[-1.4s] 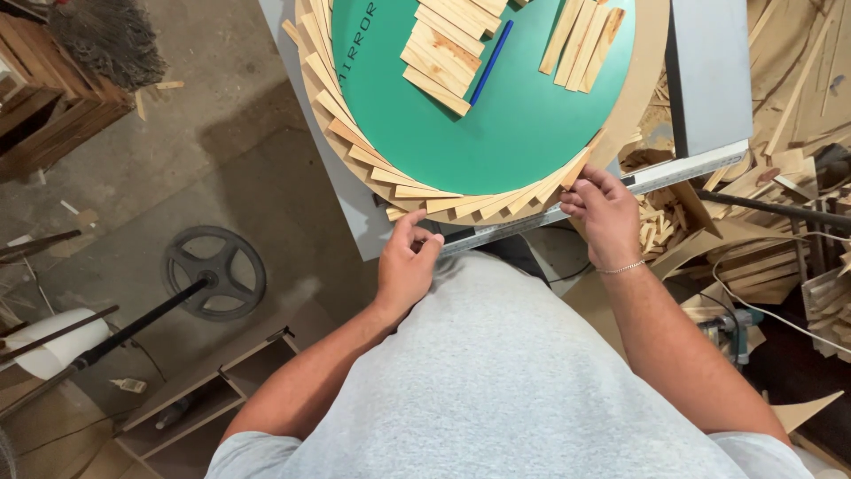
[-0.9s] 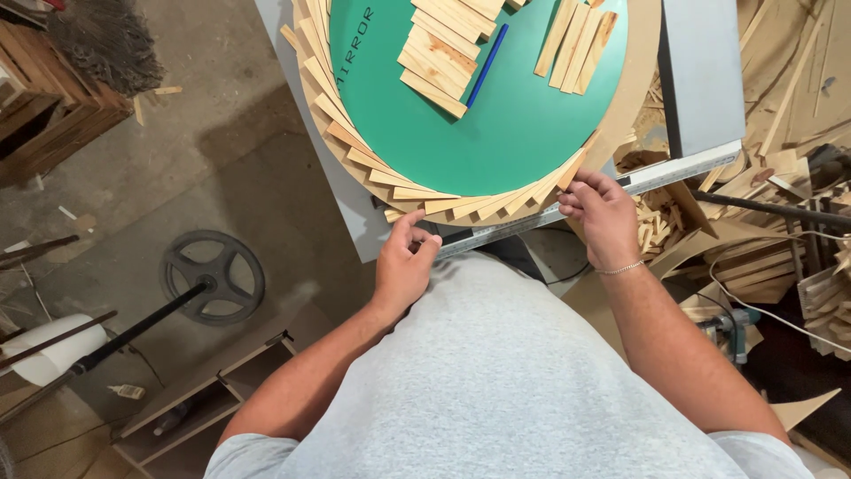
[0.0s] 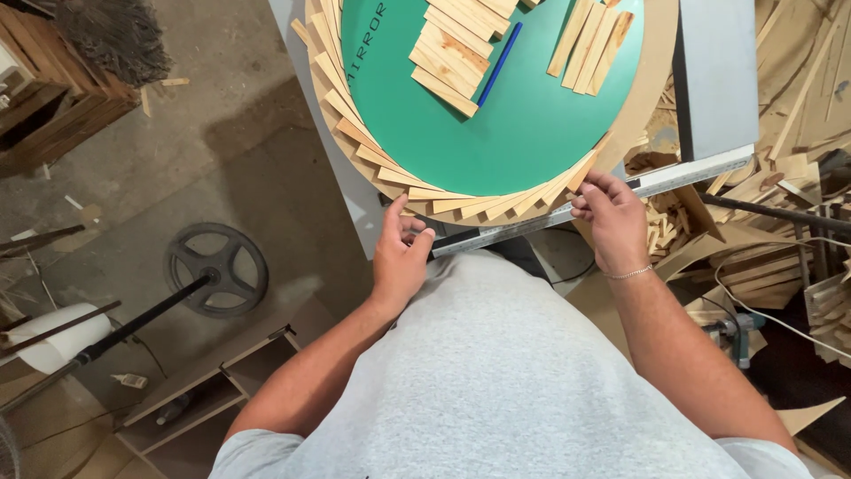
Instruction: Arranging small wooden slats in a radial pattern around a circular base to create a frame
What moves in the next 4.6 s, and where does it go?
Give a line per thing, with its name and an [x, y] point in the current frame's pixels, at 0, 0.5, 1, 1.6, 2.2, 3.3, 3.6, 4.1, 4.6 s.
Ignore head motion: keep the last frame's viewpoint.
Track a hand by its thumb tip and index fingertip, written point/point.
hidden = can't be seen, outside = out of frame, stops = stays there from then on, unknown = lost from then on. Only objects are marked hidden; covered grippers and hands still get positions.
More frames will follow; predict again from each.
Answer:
left hand: [429, 235]/[404, 198] [395, 208]/[376, 175] [385, 203]/[381, 178] [359, 184]/[340, 150] [366, 189]/[360, 158] [345, 167]/[344, 135] [345, 168]/[346, 138] [319, 126]/[319, 90] [322, 131]/[335, 103]

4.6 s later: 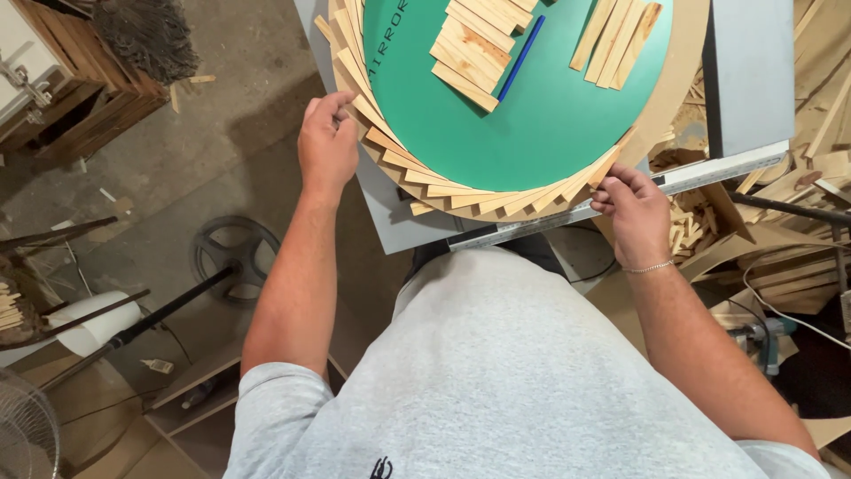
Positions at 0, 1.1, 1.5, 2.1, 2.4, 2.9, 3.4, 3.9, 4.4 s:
left hand: [341, 126]/[354, 99] [347, 69]/[344, 64] [349, 78]/[341, 80] [351, 83]/[345, 84] [355, 93]/[339, 79] [400, 136]/[377, 115] [450, 215]/[440, 193] [355, 173]/[334, 146] [325, 49]/[306, 12]
right hand: [609, 180]/[605, 168] [608, 178]/[604, 167] [610, 178]/[606, 166] [609, 179]/[606, 168] [608, 180]/[609, 171] [607, 187]/[621, 165] [598, 177]/[632, 142] [610, 199]/[640, 173] [594, 158]/[610, 134]

